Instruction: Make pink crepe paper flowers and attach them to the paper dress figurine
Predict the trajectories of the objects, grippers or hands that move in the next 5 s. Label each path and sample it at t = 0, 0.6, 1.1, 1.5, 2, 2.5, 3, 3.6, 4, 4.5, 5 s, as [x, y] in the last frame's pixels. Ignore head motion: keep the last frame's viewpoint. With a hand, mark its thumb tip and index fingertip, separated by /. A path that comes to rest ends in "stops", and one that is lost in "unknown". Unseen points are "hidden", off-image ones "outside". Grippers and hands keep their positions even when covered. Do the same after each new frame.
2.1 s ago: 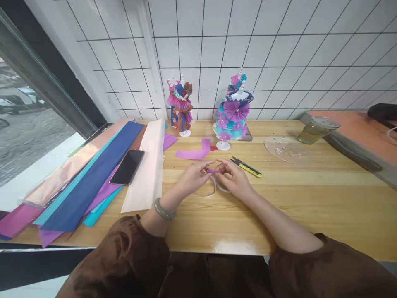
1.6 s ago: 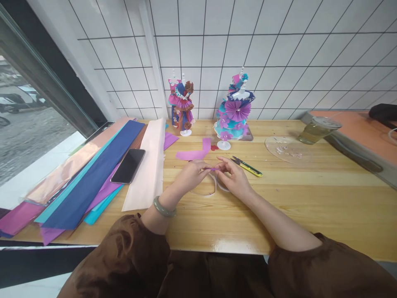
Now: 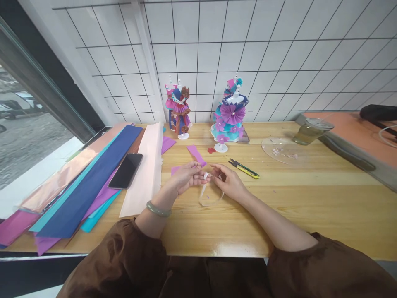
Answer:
white tape roll with trailing strip: [213, 187] [218, 188] [220, 185] [220, 185] [221, 186] [221, 187] [220, 186] [221, 185] [220, 187] stops
left hand: [203, 168]/[202, 167] [207, 169]/[205, 168] [206, 169]/[206, 169] [210, 168]/[208, 168] [212, 170]/[209, 169] [211, 169]/[209, 168] [210, 168]/[209, 168] [208, 168]/[207, 168] [209, 167]/[208, 167] [212, 169]/[210, 170] [210, 170]/[210, 170]
right hand: [214, 177]/[210, 166] [216, 175]/[210, 174] [216, 173]/[212, 174] [218, 170]/[215, 173] [218, 169]/[214, 173] [216, 171]/[210, 169] [217, 171]/[211, 172] [221, 167]/[214, 167] [218, 169]/[214, 176] [215, 174]/[214, 177] [217, 171]/[219, 178]

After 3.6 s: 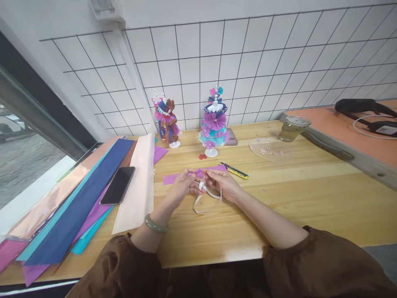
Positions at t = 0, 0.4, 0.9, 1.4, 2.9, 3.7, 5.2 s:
white tape roll with trailing strip: [210, 190] [209, 192] [209, 193] [209, 194] [207, 197] [206, 198] [214, 198]
right hand: [209, 172]/[203, 173] [206, 175]/[203, 182] [204, 179]/[204, 182] [205, 177]/[209, 183] [201, 181]/[199, 182] [201, 183]/[197, 183] [203, 181]/[204, 166]

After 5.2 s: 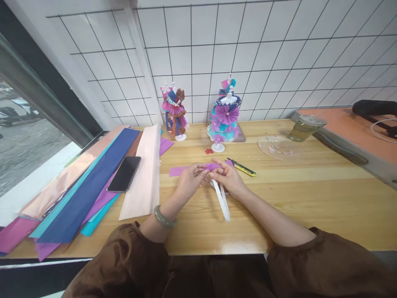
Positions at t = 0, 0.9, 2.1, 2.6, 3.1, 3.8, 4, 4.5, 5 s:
small pink-purple crepe paper flower: [210, 168] [211, 170] [209, 171] [209, 171] [208, 173] [207, 177] [207, 178] [208, 171] [208, 173]
left hand: [209, 172]/[209, 168] [209, 171]/[211, 174] [208, 170]/[206, 174] [208, 172]/[205, 175] [206, 174]/[206, 178] [207, 176]/[206, 181] [206, 177]/[206, 181] [212, 176]/[212, 167] [208, 176]/[211, 178]
right hand: [211, 174]/[211, 160] [213, 173]/[212, 173] [210, 176]/[205, 173] [209, 177]/[205, 175] [209, 177]/[206, 170] [210, 179]/[204, 173] [210, 179]/[206, 178] [212, 174]/[212, 175] [211, 174]/[210, 176]

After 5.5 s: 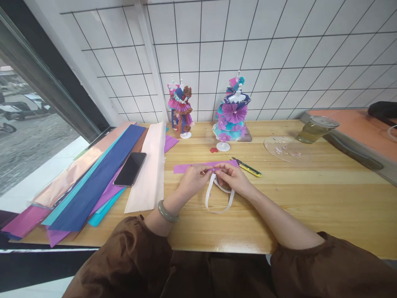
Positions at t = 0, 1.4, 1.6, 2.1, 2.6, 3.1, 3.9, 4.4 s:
left hand: [213, 172]/[217, 171] [210, 170]/[210, 169] stops
right hand: [217, 172]/[214, 169] [217, 169]/[213, 166] [217, 169]/[215, 166] [211, 176]/[215, 183] [214, 180]/[215, 184] [213, 173]/[214, 171] [215, 172]/[213, 173] [213, 172]/[212, 176]

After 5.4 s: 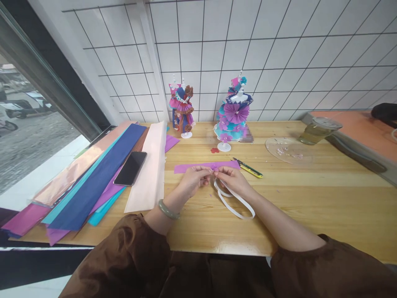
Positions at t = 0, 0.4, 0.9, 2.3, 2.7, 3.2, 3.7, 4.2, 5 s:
right hand: [215, 173]/[218, 177] [216, 174]/[218, 179] [215, 171]/[220, 177] [216, 175]/[213, 173] [215, 176]/[213, 174] [215, 176]/[213, 177] [217, 173]/[216, 176] [216, 174]/[214, 174] [218, 173]/[215, 166]

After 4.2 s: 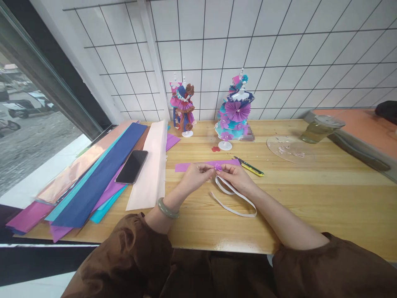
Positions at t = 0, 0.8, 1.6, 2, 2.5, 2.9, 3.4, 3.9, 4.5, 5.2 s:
yellow and black thread snips: [249, 167] [249, 167] [249, 167] [249, 167] [249, 167] [249, 167] [249, 167] [249, 167] [248, 161] [226, 169]
left hand: [216, 171]/[218, 172] [214, 170]/[217, 171] [217, 173]/[219, 175] [215, 171]/[217, 172] [216, 172]/[219, 173] [216, 171]/[219, 171] [215, 171]/[215, 168] [215, 171]/[216, 172] [213, 168]/[212, 171] [210, 167]/[213, 165]
right hand: [217, 172]/[215, 172] [219, 171]/[216, 164] [220, 167]/[218, 169] [221, 166]/[222, 172] [217, 175]/[214, 166] [220, 171]/[218, 172] [220, 169]/[219, 171] [221, 168]/[216, 168] [252, 165]/[249, 169] [224, 173]/[224, 173]

